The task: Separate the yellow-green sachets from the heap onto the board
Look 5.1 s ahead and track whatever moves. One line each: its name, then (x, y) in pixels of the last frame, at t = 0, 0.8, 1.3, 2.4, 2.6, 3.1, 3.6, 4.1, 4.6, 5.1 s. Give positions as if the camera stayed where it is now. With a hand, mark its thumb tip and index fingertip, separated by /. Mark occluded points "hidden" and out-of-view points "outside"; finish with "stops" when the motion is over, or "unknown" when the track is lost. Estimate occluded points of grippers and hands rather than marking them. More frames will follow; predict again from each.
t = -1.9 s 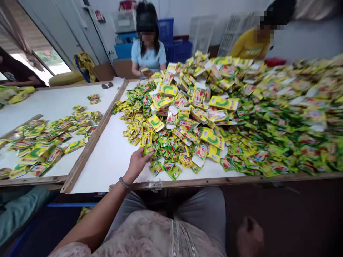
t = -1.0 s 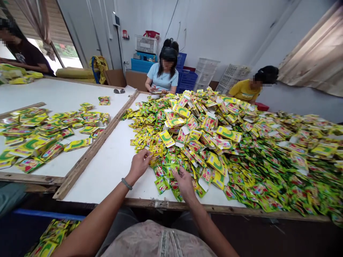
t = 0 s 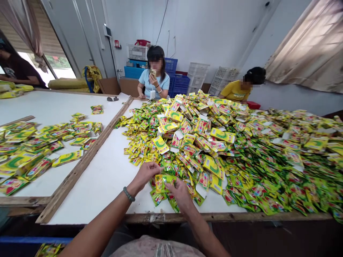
yellow carton: hidden (158, 166) (146, 193) (140, 196) (140, 197) (140, 197) (142, 196) (139, 199) (71, 152) (64, 154)
green sachet: (168, 180) (175, 165) (153, 175) hidden hidden hidden hidden hidden hidden hidden
left hand: (162, 167)/(160, 170) (163, 172)/(160, 168) (149, 187)/(153, 181) (140, 196)/(143, 187) (140, 197)/(143, 187) (141, 197)/(142, 189) (142, 197)/(142, 190) (141, 199)/(143, 189) (95, 157)/(75, 152) (159, 194)/(154, 190)
right hand: (166, 182)/(164, 179) (177, 167)/(178, 162) (153, 176)/(155, 175) (140, 184)/(140, 183) (138, 185)/(140, 183) (139, 186)/(139, 183) (143, 185)/(142, 184) (137, 190)/(136, 190) (149, 168)/(141, 162) (166, 174)/(166, 176)

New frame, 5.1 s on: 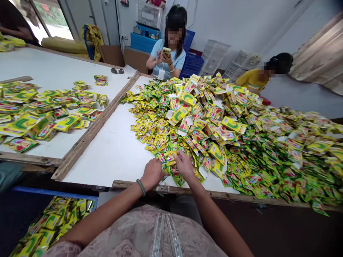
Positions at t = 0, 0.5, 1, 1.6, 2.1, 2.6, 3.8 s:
yellow carton: hidden hidden hidden (225, 151) (224, 154) (202, 148) (148, 159)
small yellow sachet: (170, 157) (164, 160) (165, 158) (163, 159) (165, 158) (174, 148) hidden
left hand: (164, 170)/(159, 166) (161, 168)/(155, 157) (163, 159)/(159, 157) (166, 157)/(163, 159) (170, 160)/(166, 163) (181, 145)/(176, 147) (149, 156)/(146, 154)
right hand: (174, 153)/(173, 155) (168, 159)/(168, 157) (167, 158)/(168, 158) (208, 156)/(209, 155) (212, 155)/(212, 153) (196, 145)/(196, 145) unknown

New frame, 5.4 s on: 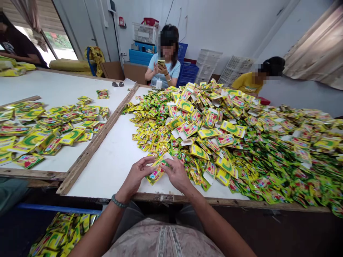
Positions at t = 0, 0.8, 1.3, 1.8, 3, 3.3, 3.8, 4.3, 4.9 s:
yellow carton: (157, 171) (111, 150) (75, 135) stops
yellow carton: hidden hidden hidden (204, 145) (156, 172) (151, 173) (146, 178) (147, 177) (143, 177)
green sachet: hidden hidden hidden hidden (180, 164) (169, 164) (160, 169) (159, 166) (153, 163)
left hand: (156, 167)/(156, 159) (100, 125)/(102, 128) (150, 160)/(148, 158) (162, 164)/(160, 167) (157, 171)/(156, 167) (151, 171)/(151, 169) (147, 172)/(150, 169) (148, 171)/(152, 167) (145, 168)/(146, 165)
right hand: (160, 166)/(160, 167) (188, 162)/(188, 150) (198, 152)/(194, 146) (205, 147)/(210, 137) (177, 163)/(176, 158) (167, 165)/(167, 162) (159, 167)/(162, 164) (158, 165)/(163, 160) (161, 151)/(164, 149)

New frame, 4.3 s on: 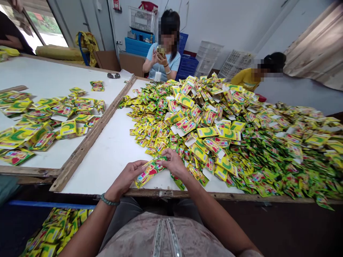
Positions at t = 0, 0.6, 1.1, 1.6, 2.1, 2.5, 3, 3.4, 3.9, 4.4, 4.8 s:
yellow carton: hidden hidden hidden hidden hidden hidden hidden (197, 141) (186, 147) (157, 169) (159, 175)
small yellow sachet: hidden (162, 144) (160, 152) (155, 155) (154, 157) hidden hidden hidden hidden hidden hidden
small yellow sachet: hidden hidden hidden hidden hidden hidden hidden hidden hidden (192, 172) (171, 161)
left hand: (149, 167)/(152, 163) (145, 164)/(146, 161) (145, 164)/(146, 159) (150, 168)/(151, 157) (151, 169)/(153, 159) (151, 168)/(153, 161) (156, 175)/(157, 166) unknown
right hand: (159, 161)/(163, 156) (162, 147)/(164, 144) (163, 154)/(164, 155) (155, 156)/(156, 157) (153, 161)/(156, 161) (150, 170)/(151, 168) (151, 168)/(150, 162) (198, 156)/(197, 146) (189, 152)/(190, 149) (202, 171)/(198, 166) (174, 161)/(169, 157)

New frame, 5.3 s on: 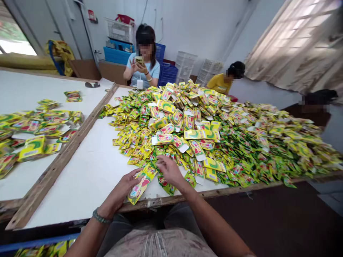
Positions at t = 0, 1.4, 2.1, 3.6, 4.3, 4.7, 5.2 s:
yellow carton: (139, 187) (138, 181) (36, 145) hidden hidden hidden hidden
yellow carton: (162, 139) (162, 139) (161, 139) (123, 184) (123, 184) (125, 187) (125, 187)
green sachet: (159, 164) (146, 169) hidden hidden hidden hidden hidden
green sachet: hidden hidden hidden hidden (146, 166) (140, 166) (137, 170)
left hand: (145, 177)/(144, 168) (144, 178)/(145, 170) (68, 143)/(36, 138) (132, 174)/(131, 168) (129, 172)/(127, 167) (131, 175)/(132, 167) (136, 178)/(136, 168)
right hand: (158, 164)/(155, 157) (147, 167)/(147, 168) (161, 148)/(157, 137) (139, 164)/(148, 166) (151, 169)/(146, 166) (143, 163)/(145, 167) (142, 164)/(142, 166)

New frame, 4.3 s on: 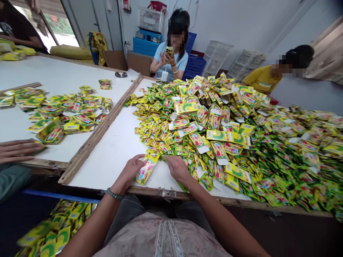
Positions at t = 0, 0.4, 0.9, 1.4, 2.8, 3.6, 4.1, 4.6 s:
yellow carton: (146, 170) (149, 173) (149, 173) (150, 168) hidden (55, 141) (55, 141) hidden
green sachet: (165, 158) (160, 157) (157, 160) (158, 155) hidden hidden hidden hidden
green sachet: hidden hidden hidden hidden hidden (170, 157) (170, 162) (163, 155)
left hand: (150, 160)/(148, 155) (152, 163)/(152, 156) (156, 167)/(156, 158) (158, 165)/(157, 156) unknown
right hand: (169, 162)/(164, 158) (163, 155)/(165, 159) (162, 156)/(162, 157) (160, 154)/(161, 153) (180, 154)/(175, 147) (173, 156)/(172, 156) (168, 160)/(166, 157) (206, 144)/(208, 142)

